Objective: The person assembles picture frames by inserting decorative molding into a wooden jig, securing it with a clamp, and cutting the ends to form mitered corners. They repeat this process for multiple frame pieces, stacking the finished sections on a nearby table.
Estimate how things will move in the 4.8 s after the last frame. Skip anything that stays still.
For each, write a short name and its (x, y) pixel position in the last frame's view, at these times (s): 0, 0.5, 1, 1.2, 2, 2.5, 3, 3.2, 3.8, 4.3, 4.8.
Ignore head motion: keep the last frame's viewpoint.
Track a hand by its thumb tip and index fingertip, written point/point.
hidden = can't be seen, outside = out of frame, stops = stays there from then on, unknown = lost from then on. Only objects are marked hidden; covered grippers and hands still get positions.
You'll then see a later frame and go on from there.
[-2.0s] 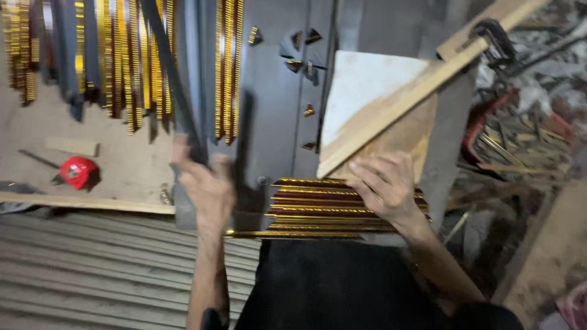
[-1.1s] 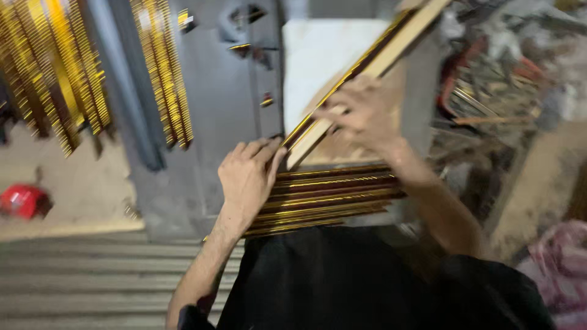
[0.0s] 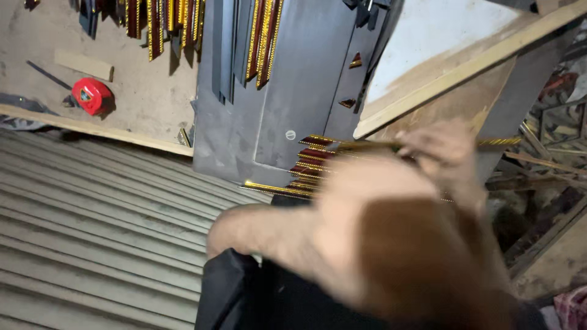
wooden miter jig with clamped diagonal fence: (438, 78) (438, 78) (438, 78) (438, 78) (465, 59) (454, 90) (454, 90) (454, 90) (454, 90) (465, 56) (433, 81)
gold and maroon molding strip with gray back: (422, 145) (381, 165) hidden hidden hidden hidden hidden hidden hidden hidden hidden
gold and maroon molding strip with gray back: hidden (248, 4) (405, 118) (430, 89) (435, 58) (427, 108) (386, 171) hidden hidden hidden hidden
gold and maroon molding strip with gray back: (257, 29) (257, 29) (257, 29) (257, 29) (257, 29) (257, 29) outside (467, 54) (497, 70) (489, 36) (414, 153)
gold and maroon molding strip with gray back: hidden hidden hidden hidden hidden hidden hidden (294, 7) (294, 7) (294, 7) outside
left hand: (455, 257)/(458, 207) (243, 43)/(231, 39) (334, 146)/(330, 134) (354, 143)/(354, 129) (326, 96)/(313, 92) (252, 63)/(243, 56) (236, 58)/(222, 53) (289, 121)/(289, 116) (342, 128)/(335, 123) (254, 56)/(231, 37) (208, 55)/(200, 53)
right hand: (407, 147)/(395, 140) (380, 170)/(381, 159) (364, 158)/(370, 141) (402, 101)/(404, 95) (426, 68)/(414, 53) (400, 121)/(400, 118) (358, 178)/(362, 162) (378, 155)/(383, 140) (399, 106)/(408, 85) (418, 67)/(411, 54) (378, 150)/(372, 145)

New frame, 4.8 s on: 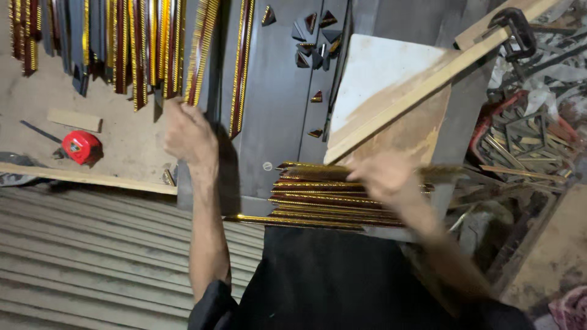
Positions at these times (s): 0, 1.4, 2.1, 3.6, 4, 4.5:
gold and maroon molding strip with gray back: (202, 41) (404, 99) hidden hidden hidden hidden
gold and maroon molding strip with gray back: (218, 50) (218, 50) (406, 119) (417, 148) (419, 158) hidden
gold and maroon molding strip with gray back: (242, 60) (242, 60) (242, 60) (209, 115) (206, 28) (391, 136)
left hand: (193, 106)/(186, 105) (220, 110)/(206, 107) (320, 167)/(321, 153) (180, 116)/(190, 111) (200, 34)/(201, 14) (300, 171)/(296, 159)
right hand: (356, 172)/(349, 168) (388, 123)/(378, 111) (365, 133)/(363, 131) (392, 157)/(389, 151) (403, 158)/(398, 151) (347, 177)/(349, 162)

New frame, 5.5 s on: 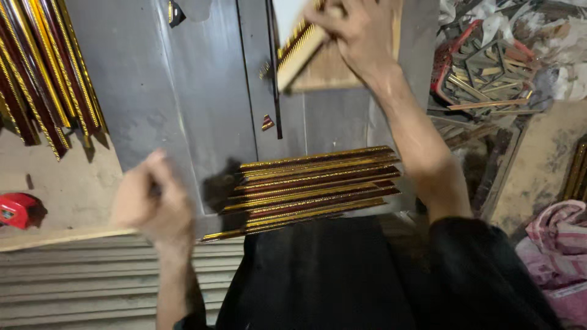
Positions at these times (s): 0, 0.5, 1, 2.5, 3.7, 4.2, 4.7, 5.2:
wooden miter jig with clamped diagonal fence: (338, 23) (346, 31) stops
gold and maroon molding strip with gray back: (316, 20) (347, 68) hidden hidden hidden hidden hidden hidden
bundle of gold and maroon molding strips: (312, 188) (312, 188) (312, 188) (292, 124) (502, 185) (507, 159) (486, 185) (490, 178)
left hand: (169, 155)/(170, 168) (286, 160)/(282, 145) unknown
right hand: (327, 48)/(312, 33) (308, 77)/(307, 62) (368, 172)/(379, 175) (362, 262)/(446, 172) (499, 171)/(498, 183) (510, 151)/(505, 164) (480, 182)/(478, 191) (475, 187)/(479, 191)

